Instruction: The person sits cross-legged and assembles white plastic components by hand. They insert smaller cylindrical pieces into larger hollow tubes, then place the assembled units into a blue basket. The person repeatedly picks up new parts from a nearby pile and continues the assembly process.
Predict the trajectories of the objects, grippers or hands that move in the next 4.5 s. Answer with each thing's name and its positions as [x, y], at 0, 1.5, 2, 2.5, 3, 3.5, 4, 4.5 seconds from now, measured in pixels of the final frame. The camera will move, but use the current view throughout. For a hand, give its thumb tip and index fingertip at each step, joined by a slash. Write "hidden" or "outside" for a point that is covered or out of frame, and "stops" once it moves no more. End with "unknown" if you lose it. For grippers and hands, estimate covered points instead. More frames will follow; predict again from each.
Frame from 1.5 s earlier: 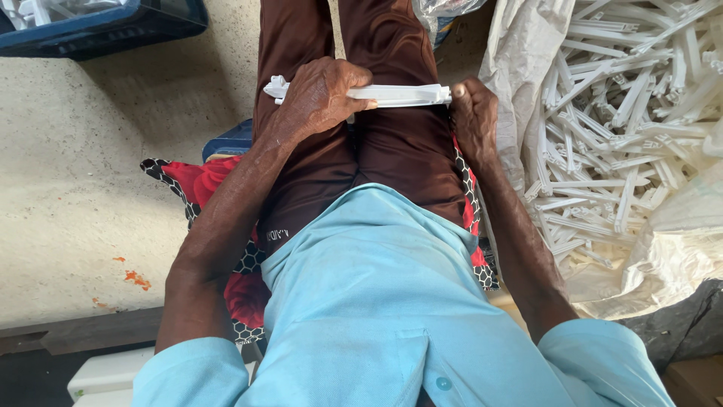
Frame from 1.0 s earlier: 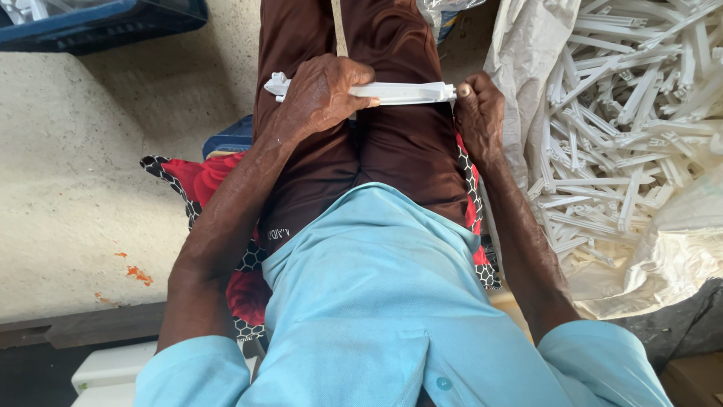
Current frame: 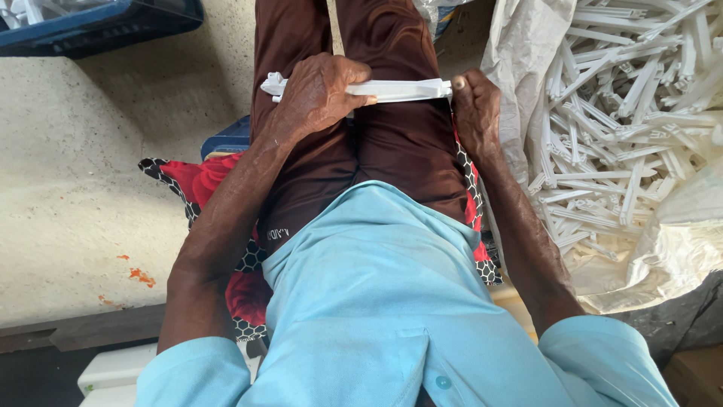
white plastic tube assembly: [357, 89] outside hidden hidden hidden hidden hidden hidden
white plastic tube assembly: hidden hidden outside [394, 68] [331, 30] [357, 84] [361, 105] [361, 96]
handful of small white cylindrical pieces: hidden [479, 122] [508, 103] [510, 105] [487, 98] [480, 100] [474, 102] [468, 104]
left hand: [373, 99]/[351, 96] outside [305, 1]/[308, 1] [397, 77]/[397, 60] [349, 17]/[330, 12] [355, 68]/[347, 73] [387, 111]/[373, 101] [391, 97]/[367, 97]
right hand: [454, 77]/[458, 96] [482, 103]/[483, 95] [538, 85]/[514, 71] [530, 78]/[517, 74] [484, 87]/[485, 76] [435, 100]/[439, 80] [429, 105]/[426, 89] [468, 92]/[460, 90]

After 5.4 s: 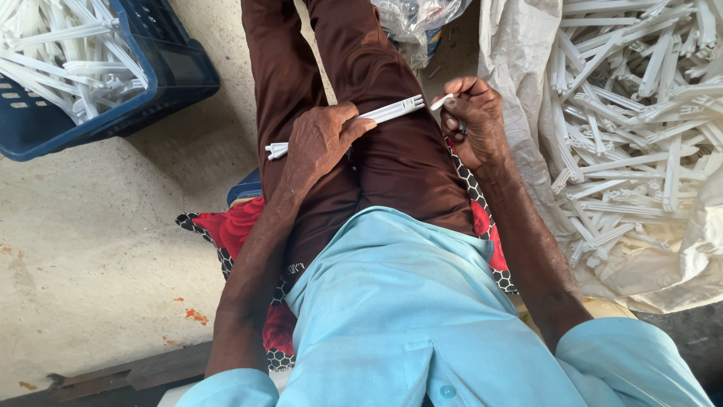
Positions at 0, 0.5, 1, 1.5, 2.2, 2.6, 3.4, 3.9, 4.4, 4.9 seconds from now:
handful of small white cylindrical pieces: [450, 113] [438, 110] [433, 113] hidden hidden hidden hidden hidden hidden hidden
right hand: [448, 102]/[454, 93] [437, 100]/[442, 96] [434, 103]/[439, 100] [444, 90]/[437, 111] [431, 103]/[434, 111] [429, 102]/[436, 120] [428, 117]/[436, 115] [431, 109]/[439, 131] [430, 110]/[436, 122] [431, 109]/[437, 117]

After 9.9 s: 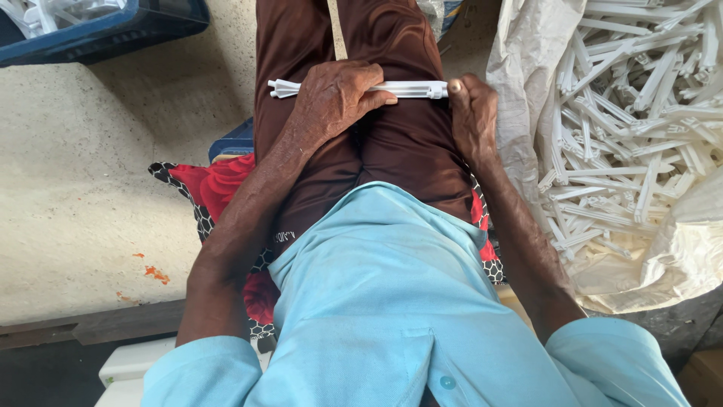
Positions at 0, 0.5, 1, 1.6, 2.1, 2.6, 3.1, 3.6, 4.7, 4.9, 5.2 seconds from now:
pair of white plastic tube assemblies: hidden hidden hidden hidden hidden [575, 102] [615, 28] [370, 32] [377, 89] stops
handful of small white cylindrical pieces: hidden hidden [498, 112] hidden hidden hidden hidden hidden [501, 82] [487, 83] [470, 96]
left hand: [395, 102]/[367, 92] [395, 102]/[369, 92] [378, 90]/[352, 78] outside [342, 64]/[314, 22] [339, 47]/[308, 11] [454, 65]/[442, 4] [370, 90]/[356, 54] [382, 105]/[380, 94] [375, 105]/[371, 96] [370, 108]/[366, 96]
right hand: [450, 78]/[457, 103] [451, 76]/[456, 106] [500, 85]/[491, 101] [612, 119]/[596, 127] [563, 99]/[578, 101] [549, 128]/[567, 134] [537, 120]/[536, 120] [390, 139]/[386, 133] [512, 81]/[508, 72] [495, 81]/[495, 76] [470, 98]/[475, 90]

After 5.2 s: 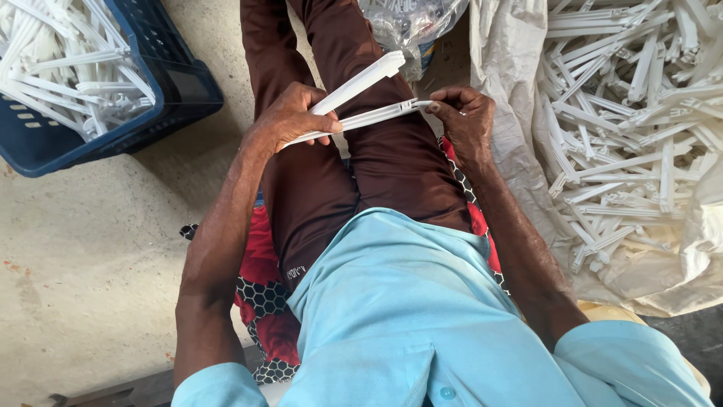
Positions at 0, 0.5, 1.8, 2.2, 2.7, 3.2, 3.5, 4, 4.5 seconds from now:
left hand: [338, 127]/[336, 118] [341, 127]/[337, 121] [340, 128]/[333, 123] [341, 129]/[333, 122] [341, 128]/[329, 126] [343, 131]/[332, 126] [343, 130]/[332, 126] [343, 130]/[330, 127] [340, 131]/[323, 132]
right hand: [429, 105]/[433, 98] [428, 101]/[430, 95] [427, 87]/[426, 112] [425, 91]/[427, 106] [424, 95]/[428, 112] stops

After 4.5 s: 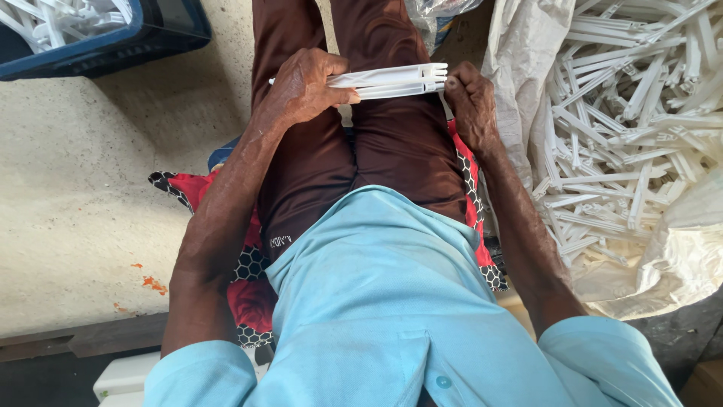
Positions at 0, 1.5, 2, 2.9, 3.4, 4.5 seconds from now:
right hand: [449, 75]/[451, 94] [451, 72]/[452, 84] [453, 70]/[453, 83] [452, 68]/[451, 86] [451, 67]/[448, 87] [445, 64]/[448, 76]

